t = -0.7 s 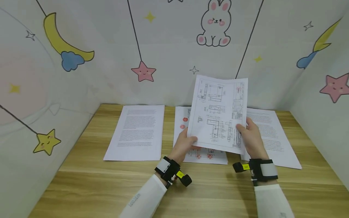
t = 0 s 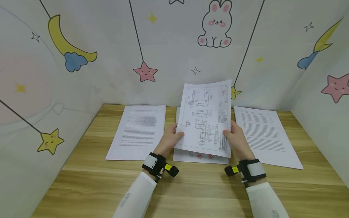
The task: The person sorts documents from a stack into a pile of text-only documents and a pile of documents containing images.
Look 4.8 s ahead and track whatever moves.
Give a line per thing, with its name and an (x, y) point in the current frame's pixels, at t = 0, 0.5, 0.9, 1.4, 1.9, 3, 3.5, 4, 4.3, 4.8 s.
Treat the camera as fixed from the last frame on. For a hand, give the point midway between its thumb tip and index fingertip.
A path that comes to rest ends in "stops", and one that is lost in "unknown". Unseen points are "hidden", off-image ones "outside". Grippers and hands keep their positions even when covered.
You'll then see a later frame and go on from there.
technical drawing sheet: (204, 119) (202, 124) (200, 128) (199, 132) stops
left hand: (180, 127) (179, 133) (178, 135) (178, 139) (177, 143) (181, 132) (195, 134) (214, 137) (223, 140) (232, 143)
right hand: (221, 123) (218, 128) (215, 131) (215, 132) (216, 133) (218, 133) (230, 128) (248, 126) (258, 129) (269, 135)

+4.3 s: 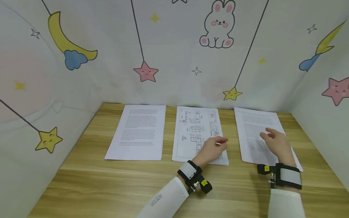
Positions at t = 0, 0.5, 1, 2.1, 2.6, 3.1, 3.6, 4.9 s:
left hand: (223, 141) (233, 144) (238, 149) (237, 147) (237, 147) (238, 146) (236, 144) (232, 146)
right hand: (259, 130) (269, 137) (276, 141) (282, 141) (283, 141) (284, 141) (283, 141) (277, 139)

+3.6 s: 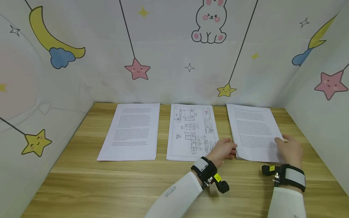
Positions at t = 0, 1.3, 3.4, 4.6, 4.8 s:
text-only document: (255, 132) (251, 129) (235, 121) (199, 113) (193, 113)
left hand: (230, 141) (227, 143) (219, 128) (179, 123) (173, 122)
right hand: (277, 137) (271, 135) (255, 131) (212, 118) (206, 119)

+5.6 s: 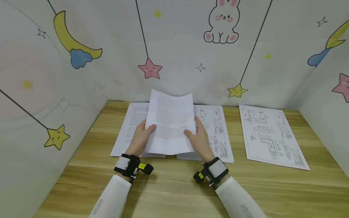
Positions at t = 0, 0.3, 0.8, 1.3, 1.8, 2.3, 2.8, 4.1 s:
text-only document: (171, 123) (162, 120) (150, 123) (145, 126) stops
left hand: (153, 122) (143, 122) (128, 125) (122, 128) (121, 130) (119, 131) (121, 123) (166, 119)
right hand: (188, 122) (180, 123) (170, 126) (162, 134) (160, 139) (161, 143) (165, 138) (236, 121)

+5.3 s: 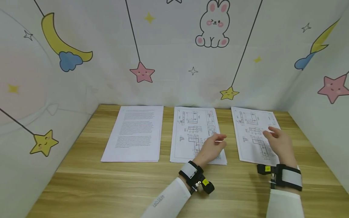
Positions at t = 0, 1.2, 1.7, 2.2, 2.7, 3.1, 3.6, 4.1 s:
technical drawing sheet: (259, 135) (259, 135) (259, 135) (259, 135) (257, 133) (257, 134) (251, 134) (249, 131)
left hand: (222, 139) (237, 147) (236, 146) (236, 146) (235, 145) (230, 141) (233, 141) (227, 141)
right hand: (263, 129) (277, 142) (280, 141) (280, 142) (279, 142) (279, 142) (272, 141) (267, 138)

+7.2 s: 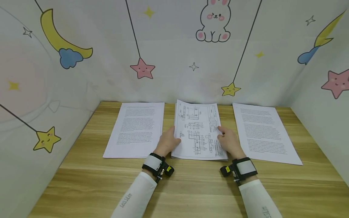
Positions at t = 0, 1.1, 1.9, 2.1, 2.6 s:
left hand: (174, 132) (174, 136) (215, 131) (225, 133) (235, 139)
right hand: (215, 130) (214, 132) (248, 118) (261, 121) (280, 134)

